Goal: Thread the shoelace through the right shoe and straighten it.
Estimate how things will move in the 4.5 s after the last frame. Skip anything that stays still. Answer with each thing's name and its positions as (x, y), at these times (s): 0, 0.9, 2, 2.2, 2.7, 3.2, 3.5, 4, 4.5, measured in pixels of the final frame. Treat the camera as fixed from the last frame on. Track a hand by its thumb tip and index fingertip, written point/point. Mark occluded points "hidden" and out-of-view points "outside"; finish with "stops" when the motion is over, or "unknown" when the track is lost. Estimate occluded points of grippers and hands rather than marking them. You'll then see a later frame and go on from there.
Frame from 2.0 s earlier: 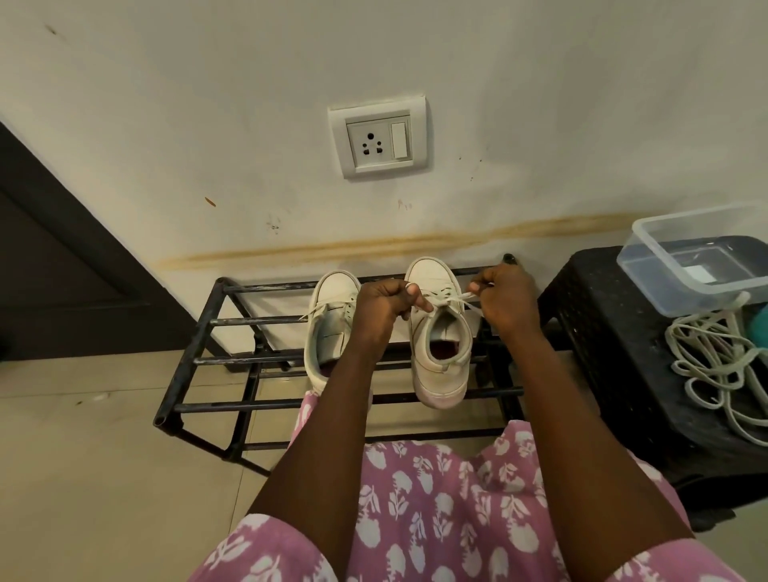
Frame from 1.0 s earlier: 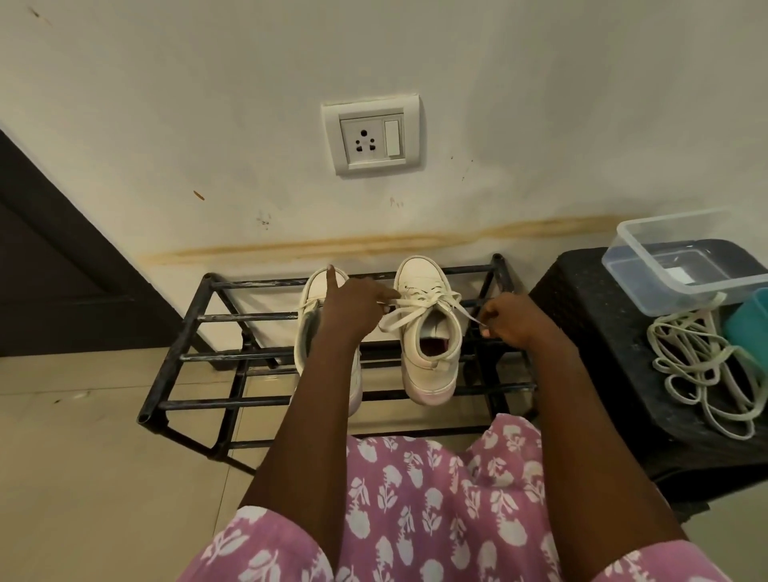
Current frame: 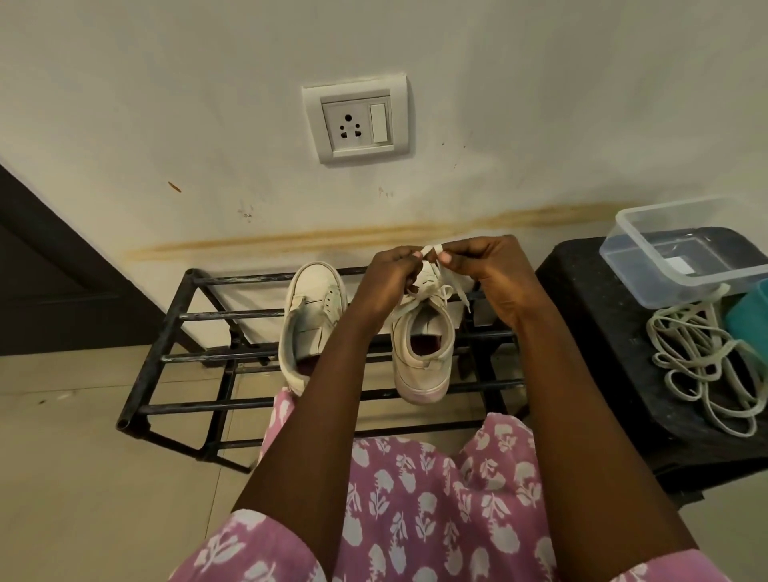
white sneaker with pink sole: (424, 332) (424, 332) (424, 332) (424, 332) (424, 332) (424, 332) (424, 332) (422, 331) (447, 329)
white shoelace: (433, 270) (429, 272) (431, 288) (430, 284) (421, 291) (423, 296) (422, 296) (436, 297) (436, 297)
left hand: (417, 252)/(435, 257) (426, 259)/(434, 277) (418, 277)/(421, 262) (421, 274)/(424, 254) (409, 260)/(421, 269) (387, 274)/(398, 281) (383, 277)/(394, 281) (402, 293)/(414, 305) (429, 298)/(425, 302)
right hand: (437, 260)/(433, 246) (436, 267)/(437, 257) (439, 269)/(429, 265) (438, 274)/(423, 279) (441, 284)/(434, 279) (467, 298)/(452, 303) (462, 300)/(449, 302) (439, 333)/(441, 309) (466, 323)/(466, 303)

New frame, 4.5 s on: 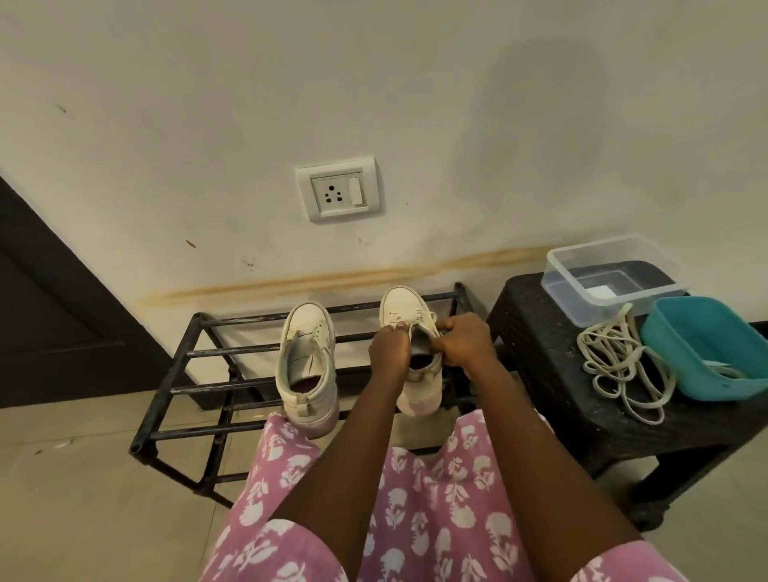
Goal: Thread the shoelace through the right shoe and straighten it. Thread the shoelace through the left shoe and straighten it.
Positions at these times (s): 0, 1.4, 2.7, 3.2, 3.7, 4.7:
white shoelace: (724, 370) (729, 344) (265, 272) (297, 234) (342, 339) (355, 363)
left hand: (400, 325)/(399, 331) (664, 305)/(673, 289) (264, 279)/(270, 274) (311, 300)/(312, 298) (359, 345)/(351, 346) (361, 351)/(359, 339)
right hand: (430, 345)/(431, 329) (704, 336)/(697, 316) (331, 303)/(333, 297) (350, 221)/(334, 183) (348, 240)/(349, 236) (364, 276)/(365, 274)

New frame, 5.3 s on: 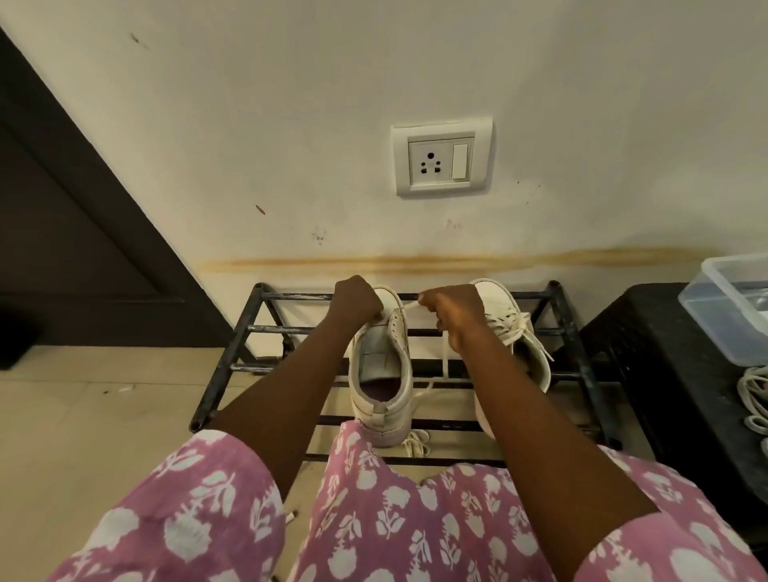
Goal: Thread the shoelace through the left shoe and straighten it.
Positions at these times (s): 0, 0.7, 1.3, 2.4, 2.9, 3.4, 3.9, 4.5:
white shoelace: (442, 348) (428, 366) (434, 364) (390, 298) (368, 319) (362, 321) (358, 323) (338, 312)
left hand: (378, 305)/(375, 301) (389, 319)/(384, 312) (386, 318)/(387, 307) (388, 325)/(357, 318) (354, 326)/(347, 322) (354, 323)/(350, 318) (353, 321)/(353, 325) (297, 291)/(306, 286)
right hand: (420, 300)/(422, 305) (412, 315)/(403, 316) (397, 312)/(399, 306) (382, 262)/(380, 260) (368, 302)/(364, 298) (371, 314)/(370, 313) (366, 315)/(367, 312) (375, 328)/(404, 320)

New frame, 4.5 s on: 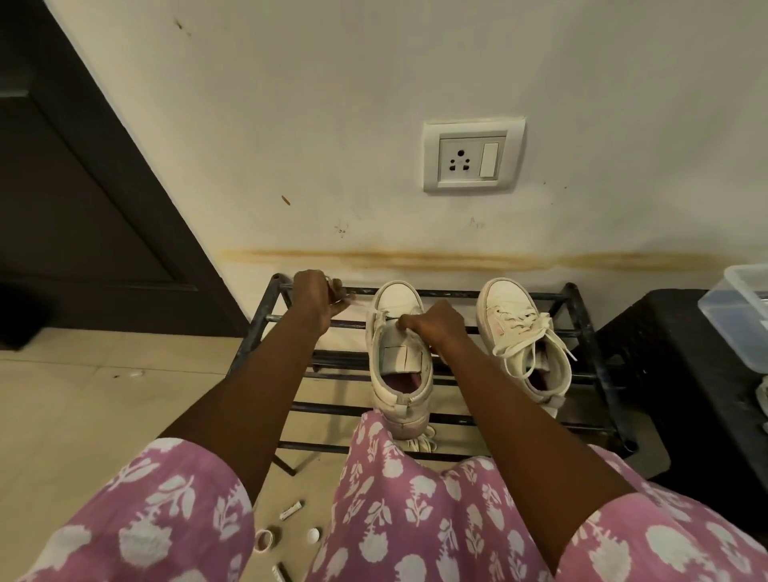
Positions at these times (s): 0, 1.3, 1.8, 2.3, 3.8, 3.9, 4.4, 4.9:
white sneaker with pink sole: (400, 359) (403, 361) (399, 363) (394, 336) stops
white shoelace: (360, 305) (338, 193) (352, 216) (367, 241) (317, 6) (326, 9) (355, 84) (359, 127)
left hand: (321, 283)/(330, 278) (252, 23)/(245, 47) unknown
right hand: (396, 322)/(423, 316) (393, 319)/(421, 324) (401, 313)/(427, 323) (423, 244)/(421, 242) outside outside outside outside

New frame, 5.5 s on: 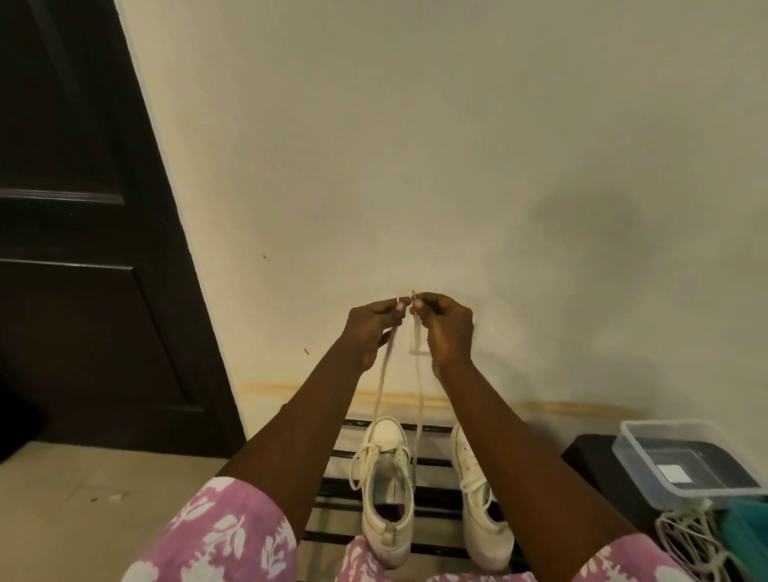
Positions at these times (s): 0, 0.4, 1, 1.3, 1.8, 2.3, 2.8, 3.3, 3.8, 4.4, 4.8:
white shoelace: (386, 372) (401, 378) (404, 392) (405, 395) (400, 388) (406, 350) (399, 352) (403, 352) (406, 352) (406, 355) (404, 347)
left hand: (404, 309)/(409, 302) (404, 333)/(406, 326) (403, 357)/(408, 348) (401, 368)/(411, 361) (403, 352)/(409, 356) (397, 435)/(402, 435) (372, 446)/(369, 449) (340, 430)/(350, 430) (335, 432)/(345, 419) (355, 451)/(354, 453) (346, 444)/(343, 434)
right hand: (415, 305)/(413, 297) (408, 330)/(407, 326) (408, 352)/(421, 345) (409, 371)/(413, 357) (405, 350)/(402, 340) (423, 269)/(421, 259) (417, 275)/(414, 267) (422, 280)/(420, 274) (425, 272)/(422, 267) (423, 281)/(420, 276) (419, 276)/(415, 271)

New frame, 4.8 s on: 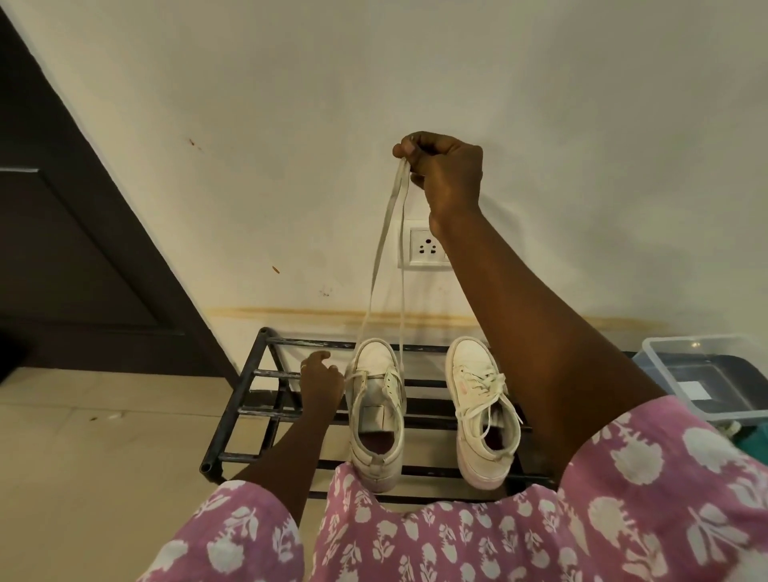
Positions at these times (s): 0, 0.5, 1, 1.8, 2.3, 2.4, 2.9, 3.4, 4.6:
white shoelace: (388, 262) (381, 121) (395, 31) (386, 30) (394, 33) (396, 31) (400, 29) (312, 214) (373, 375)
left hand: (329, 369)/(326, 358) (391, 61)/(379, 60) outside outside outside outside unknown
right hand: (406, 162)/(399, 153) outside outside unknown

